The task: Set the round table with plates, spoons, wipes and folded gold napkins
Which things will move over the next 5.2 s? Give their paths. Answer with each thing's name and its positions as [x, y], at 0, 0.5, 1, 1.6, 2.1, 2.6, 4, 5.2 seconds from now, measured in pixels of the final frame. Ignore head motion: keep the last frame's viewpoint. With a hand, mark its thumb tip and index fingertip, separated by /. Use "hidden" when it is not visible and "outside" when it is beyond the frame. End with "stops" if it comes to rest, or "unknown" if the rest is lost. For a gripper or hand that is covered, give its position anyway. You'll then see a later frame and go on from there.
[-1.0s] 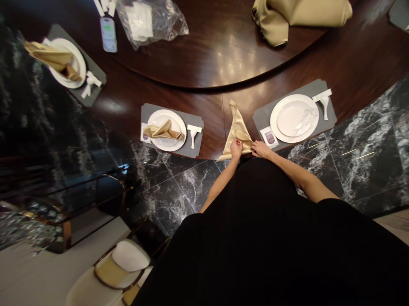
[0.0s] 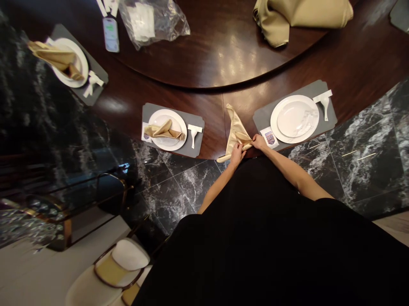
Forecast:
gold satin napkin: [236, 134] [236, 135] [235, 136] [236, 135] [237, 135] [238, 139] [235, 156] [232, 166]
left hand: [245, 151]/[245, 146] [243, 148]/[244, 146] [242, 149]/[244, 144] [243, 146]/[246, 141] [246, 145]/[245, 144] [248, 145]/[248, 144] [252, 157]/[249, 157] [258, 162]/[246, 161]

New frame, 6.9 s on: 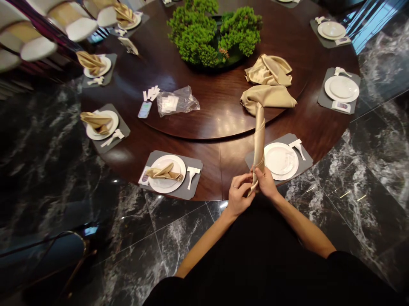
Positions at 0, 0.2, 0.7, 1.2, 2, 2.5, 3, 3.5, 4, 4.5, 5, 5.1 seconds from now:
gold satin napkin: [259, 149] [261, 154] [275, 179] [307, 187] [340, 184] [323, 163] [312, 145] [313, 141] [315, 140] [316, 138] [320, 135] [319, 134]
left hand: [253, 187]/[253, 188] [255, 188]/[255, 191] [261, 207]/[261, 209] [293, 205]/[284, 205] [328, 215]/[334, 210] [329, 192]/[332, 194] [321, 166]/[321, 166] [324, 169]/[328, 166] [326, 167]/[327, 163] [328, 162]/[324, 163] [331, 164]/[331, 157] [330, 165]/[330, 157]
right hand: [253, 168]/[251, 172] [257, 173]/[251, 174] [267, 191]/[263, 193] [298, 198]/[294, 195] [340, 195]/[331, 195] [327, 174]/[323, 175] [320, 153]/[313, 155] [322, 149]/[316, 154] [325, 148]/[316, 152] [326, 147]/[318, 151] [327, 144]/[318, 148] [327, 143]/[318, 147]

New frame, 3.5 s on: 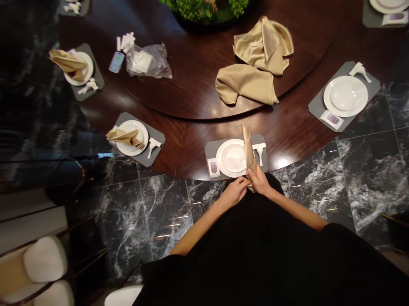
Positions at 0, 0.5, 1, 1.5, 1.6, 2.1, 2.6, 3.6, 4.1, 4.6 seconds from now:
gold satin napkin: [250, 156] [251, 156] [252, 154] [255, 153] [255, 152] [251, 153] [256, 145] [241, 168] [243, 167] [229, 169]
left hand: [246, 187]/[253, 185] [248, 186]/[252, 183] [250, 182]/[249, 181] [250, 186]/[254, 179] [249, 186]/[253, 179] [249, 186]/[251, 189] [254, 177]/[251, 162] unknown
right hand: [247, 169]/[248, 170] [249, 169]/[248, 168] [250, 169]/[249, 168] [251, 166]/[250, 165] [251, 165]/[250, 165] [248, 168]/[248, 168] [246, 163]/[247, 158] [228, 163]/[235, 158] [232, 164]/[234, 158] [231, 170]/[229, 171]

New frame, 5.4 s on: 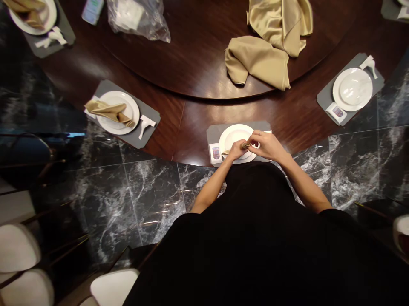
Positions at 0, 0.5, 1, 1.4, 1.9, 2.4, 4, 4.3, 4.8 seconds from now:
gold satin napkin: [243, 146] [235, 137] [231, 129] [255, 122] [266, 130] [284, 132] [302, 126] [295, 124] [294, 115]
left hand: [247, 148]/[246, 148] [248, 138]/[243, 143] [251, 130]/[248, 133] [252, 153]/[248, 148] [249, 168]/[241, 171] [253, 145]/[258, 142] [251, 129]/[250, 127] [264, 140]/[257, 135] [280, 161]/[275, 156]
right hand: [249, 145]/[248, 146] [251, 135]/[248, 132] [243, 151]/[240, 133] [249, 148]/[252, 137] [260, 151]/[258, 141] [265, 143]/[261, 129] [290, 125]/[289, 121] [280, 121]/[278, 123] [284, 131]/[277, 135]

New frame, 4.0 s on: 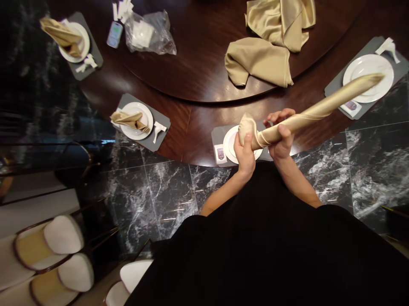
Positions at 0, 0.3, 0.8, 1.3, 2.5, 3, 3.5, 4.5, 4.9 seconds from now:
gold satin napkin: [295, 123] [287, 121] [286, 113] [277, 148] [263, 148] [266, 148] [262, 146] [267, 146] [263, 149]
left hand: [245, 129]/[246, 127] [256, 139]/[253, 134] [274, 160]/[271, 155] [265, 167]/[257, 166] [254, 183]/[255, 186] [249, 179]/[257, 174] [254, 172]/[251, 177] [257, 175]/[262, 171] [255, 177]/[259, 177]
right hand: [279, 123]/[281, 118] [270, 119]/[271, 121] [273, 129]/[270, 133] [266, 155]/[264, 162] [255, 157]/[255, 168] [259, 150]/[258, 159] [255, 152]/[256, 162] [257, 147]/[260, 154] [255, 149]/[258, 156]

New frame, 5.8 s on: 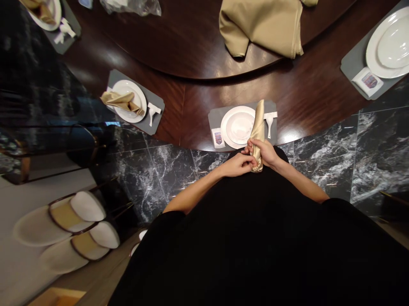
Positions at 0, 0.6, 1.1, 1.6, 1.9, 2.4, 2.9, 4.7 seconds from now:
gold satin napkin: [258, 135] [264, 133] [262, 133] [264, 129] [274, 122] [269, 112] [253, 125] [242, 125]
left hand: [252, 168]/[256, 169] [253, 163]/[257, 162] [251, 163]/[255, 165] [252, 157]/[254, 152] [257, 149]/[251, 134] [264, 146]/[261, 134] [255, 138]/[254, 131] [246, 130]/[247, 123]
right hand: [248, 137]/[252, 144] [254, 130]/[258, 140] [252, 133]/[256, 142] [253, 131]/[255, 140] [256, 125]/[255, 132] [246, 115]/[247, 111] [234, 116]/[239, 112] [243, 126]/[240, 123]

